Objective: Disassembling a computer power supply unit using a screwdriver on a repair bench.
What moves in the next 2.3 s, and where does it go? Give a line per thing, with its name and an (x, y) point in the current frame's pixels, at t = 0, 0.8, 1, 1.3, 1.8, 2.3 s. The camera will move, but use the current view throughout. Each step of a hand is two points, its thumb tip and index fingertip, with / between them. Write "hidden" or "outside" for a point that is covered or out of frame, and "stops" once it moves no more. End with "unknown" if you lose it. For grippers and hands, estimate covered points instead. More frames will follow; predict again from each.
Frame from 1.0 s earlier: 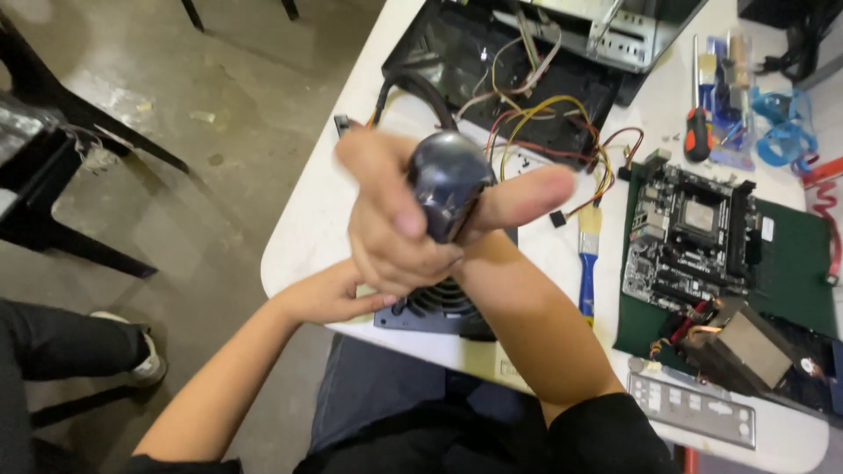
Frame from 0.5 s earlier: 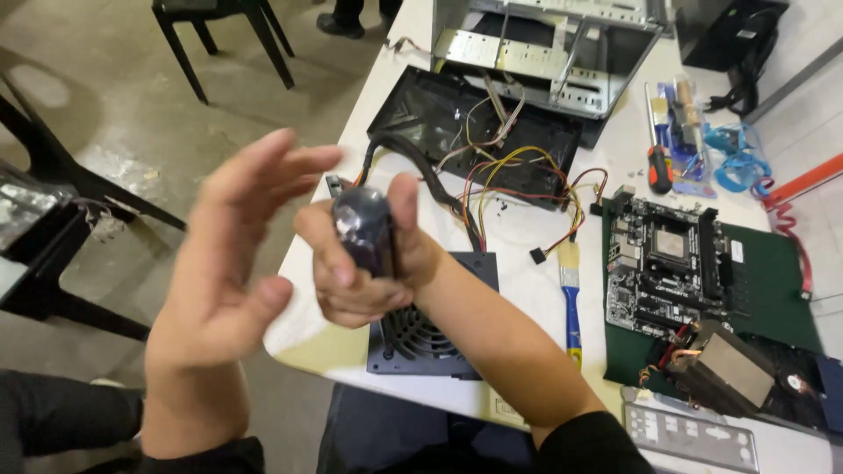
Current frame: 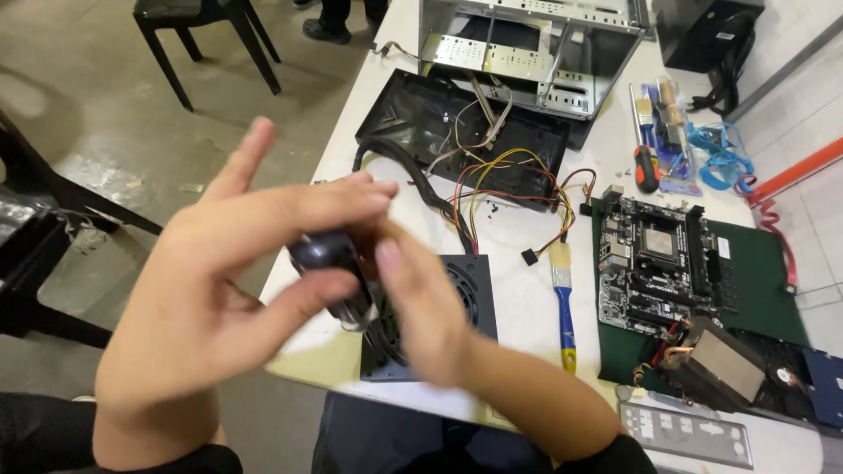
dark-handled screwdriver: (339, 279) (377, 264) (372, 285) (342, 312) (615, 316) (788, 437)
left hand: (354, 272)/(378, 207) (330, 277)/(348, 167) (332, 351)/(331, 300) (363, 374)/(360, 331) (378, 255)/(395, 239) (485, 223)/(494, 221)
right hand: (386, 244)/(327, 220) (402, 224)/(353, 242) (356, 338)/(351, 244) (356, 353)/(343, 251) (723, 330)/(693, 272) outside

